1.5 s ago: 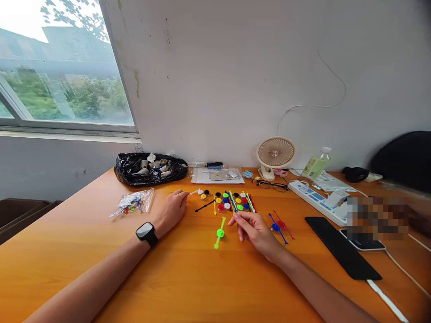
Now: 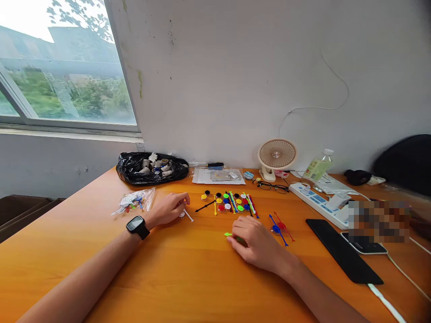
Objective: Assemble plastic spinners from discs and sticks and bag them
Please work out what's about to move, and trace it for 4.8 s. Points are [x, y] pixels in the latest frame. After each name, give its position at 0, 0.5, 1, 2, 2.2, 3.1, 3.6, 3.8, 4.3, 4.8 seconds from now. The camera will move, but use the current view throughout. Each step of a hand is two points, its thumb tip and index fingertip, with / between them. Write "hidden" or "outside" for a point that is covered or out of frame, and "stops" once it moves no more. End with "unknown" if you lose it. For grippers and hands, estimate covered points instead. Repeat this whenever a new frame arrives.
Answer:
green plastic spinner: [230, 235] [284, 239] stops
white plastic stick: [188, 215] [205, 227] [217, 227] [219, 231] [219, 232] [216, 234] stops
white plastic disc: [182, 214] [197, 226] [224, 230] [218, 235] stops
black plastic stick: [205, 205] [205, 205] [205, 205] [205, 205] [205, 205] [205, 205] [209, 203] [206, 208] [198, 197] [199, 196]
left hand: [184, 202]/[187, 206] [204, 212]/[204, 217] [216, 232]/[218, 227] [213, 234]/[218, 236] [214, 239]/[220, 238] [204, 211]/[209, 208] [198, 213]/[210, 205] [200, 213]/[205, 211] [196, 202]/[200, 202] [193, 201]/[197, 202]
right hand: [230, 237]/[235, 246] [225, 239]/[224, 230] [227, 233]/[223, 231] [231, 234]/[229, 240] [231, 237]/[228, 243] [239, 209]/[235, 216] [236, 210]/[234, 219] [235, 211]/[233, 222] stops

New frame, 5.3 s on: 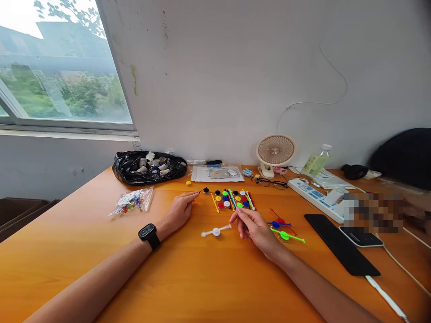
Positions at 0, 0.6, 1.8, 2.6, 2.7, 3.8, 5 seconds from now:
white plastic stick: [216, 231] [216, 231] [223, 233] [271, 237] [282, 237] stops
black plastic stick: [198, 193] [200, 193] [199, 204] [212, 220] [213, 222] [218, 229] [220, 226]
black plastic disc: [206, 190] [208, 192] [207, 207] [221, 226] [220, 230] [218, 233] [218, 229]
left hand: [191, 202]/[201, 193] [189, 202]/[201, 195] [187, 201]/[195, 205] [198, 215]/[208, 221] [199, 216]/[209, 223] [207, 232]/[222, 231] [211, 233]/[220, 232]
right hand: [235, 208]/[232, 223] [233, 211]/[228, 226] [223, 245]/[219, 241] [235, 228]/[241, 226] [228, 238]/[225, 229] [226, 229]/[223, 232] [228, 226]/[224, 230]

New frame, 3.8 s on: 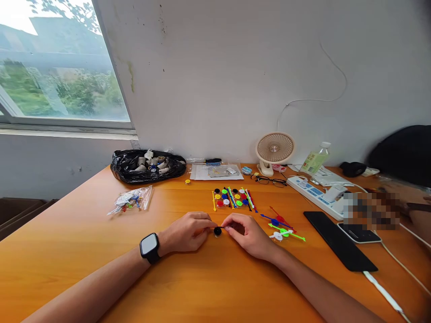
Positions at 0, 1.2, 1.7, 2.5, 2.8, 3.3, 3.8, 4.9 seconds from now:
yellow plastic disc: [188, 181] [188, 181] [188, 181] [188, 181] [193, 187] [203, 196] hidden [212, 193]
left hand: [206, 231]/[221, 229] [210, 231]/[219, 230] [211, 235]/[219, 231] [189, 199]/[190, 184] [193, 194]/[193, 184] [200, 197]/[208, 196] [206, 205]/[214, 203] [212, 198]/[211, 201]
right hand: [225, 227]/[222, 230] [227, 225]/[223, 228] [228, 218]/[227, 221] [239, 202]/[234, 211] [241, 200]/[237, 211] [239, 203]/[235, 215] [236, 206]/[232, 218] [235, 219]/[233, 200]

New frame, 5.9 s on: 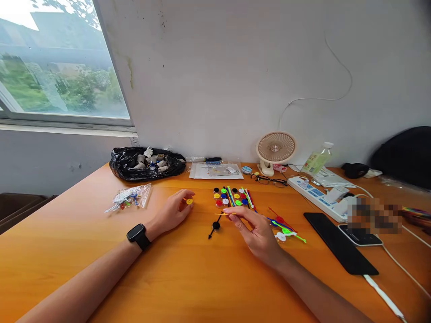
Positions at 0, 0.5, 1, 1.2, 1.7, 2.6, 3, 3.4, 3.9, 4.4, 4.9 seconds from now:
black plastic stick: [215, 226] [215, 226] [215, 226] [215, 226] [215, 221] hidden hidden hidden [259, 218] stops
black plastic disc: [216, 225] [216, 225] [216, 225] [216, 225] [219, 224] hidden hidden hidden [260, 219] stops
yellow plastic disc: [189, 201] [191, 204] [191, 205] [191, 204] [193, 207] [216, 226] stops
yellow plastic stick: [222, 214] [221, 219] [221, 222] [229, 226] [216, 236] [223, 220] [214, 226] [221, 223] [220, 224] [220, 224] [215, 228]
left hand: [193, 204]/[195, 197] [193, 207]/[197, 204] [194, 207]/[198, 206] [194, 207]/[198, 206] [195, 209]/[201, 208] [214, 229]/[217, 219] [215, 229]/[218, 225] [212, 228]/[222, 226] [211, 228]/[222, 228] [213, 229]/[218, 231] [218, 232]/[220, 225]
right hand: [232, 218]/[226, 215] [228, 221]/[222, 219] [228, 222]/[223, 223] [232, 221]/[230, 226] [224, 240]/[219, 245] [228, 212]/[232, 214] [221, 217]/[227, 220] [232, 209]/[237, 215] [225, 222]/[225, 227] [225, 221]/[224, 227] [226, 219]/[224, 220]

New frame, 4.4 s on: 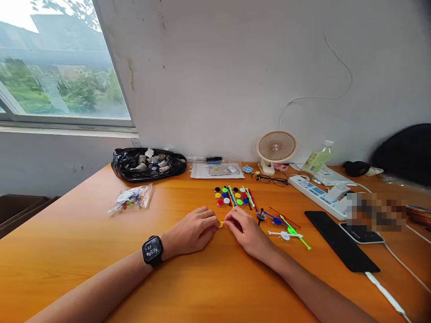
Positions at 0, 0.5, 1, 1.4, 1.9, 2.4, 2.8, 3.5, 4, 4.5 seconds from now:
green plastic spinner: [292, 231] [292, 231] [292, 231] [292, 231] [292, 231] hidden hidden hidden hidden [233, 247]
white plastic stick: [285, 235] [285, 235] [285, 235] [285, 235] [285, 235] [273, 233] [290, 249] [311, 292] [259, 320] [238, 256]
white plastic disc: [285, 235] [285, 235] [285, 235] [285, 235] [285, 235] [289, 243] [292, 247] [307, 283] [271, 265] [238, 249]
black plastic stick: [261, 216] [261, 216] [261, 216] [261, 216] [261, 216] [261, 216] [261, 222] [278, 242] [246, 241] [217, 239]
black plastic disc: [261, 216] [261, 216] [261, 216] [261, 216] [261, 216] [261, 216] [263, 224] hidden hidden [218, 240]
blue plastic spinner: [277, 221] [277, 221] [277, 221] [277, 221] [277, 221] [276, 222] [282, 234] [287, 267] [226, 293] [228, 244]
red plastic spinner: [284, 219] [284, 219] [284, 219] [284, 219] [284, 219] hidden hidden hidden [255, 260] [248, 246]
left hand: [214, 228]/[220, 230] [220, 231]/[222, 224] [217, 234]/[227, 226] [215, 224]/[227, 215] [212, 215]/[220, 206] [211, 214]/[218, 207] [211, 215]/[219, 208] [212, 217]/[220, 210] [210, 215]/[220, 209] [215, 224]/[222, 207]
right hand: [227, 220]/[226, 226] [228, 218]/[226, 219] [228, 222]/[219, 215] [227, 220]/[224, 216] [239, 204]/[239, 210] [279, 246]/[269, 227] [280, 247]/[271, 220] [285, 281]/[275, 260] [240, 293]/[212, 278] [221, 249]/[218, 218]

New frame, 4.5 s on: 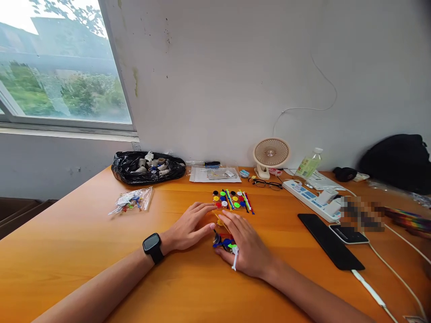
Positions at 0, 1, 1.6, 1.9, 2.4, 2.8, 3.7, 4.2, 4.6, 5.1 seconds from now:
green plastic spinner: [231, 247] [237, 232] stops
white plastic stick: [236, 255] [230, 233] stops
white plastic disc: [235, 249] [231, 232] stops
black plastic stick: [216, 239] [216, 223] stops
black plastic disc: [217, 240] [216, 224] stops
blue plastic spinner: [226, 243] [224, 223] stops
red plastic spinner: [245, 246] [232, 218] stops
empty clear plastic bag: [193, 167] [192, 162] [211, 179] [214, 173] [204, 173] [201, 177] [202, 182] [202, 175] [193, 183] [190, 182]
left hand: [214, 225]/[221, 209] [186, 166]/[185, 165] [207, 161]/[201, 165] [208, 163]/[202, 166] [184, 153]/[205, 169] [209, 187]/[220, 186] [217, 191]/[229, 184] [205, 189]/[212, 181] [197, 198]/[198, 183] [191, 197]/[192, 182]
right hand: [220, 250]/[217, 220] [239, 173]/[231, 158] [216, 158]/[216, 165] [211, 171]/[211, 162] [216, 176]/[218, 175] [215, 175]/[218, 175] [216, 209]/[203, 200] [223, 190]/[214, 188] [229, 203]/[227, 202] [230, 227]/[230, 218]

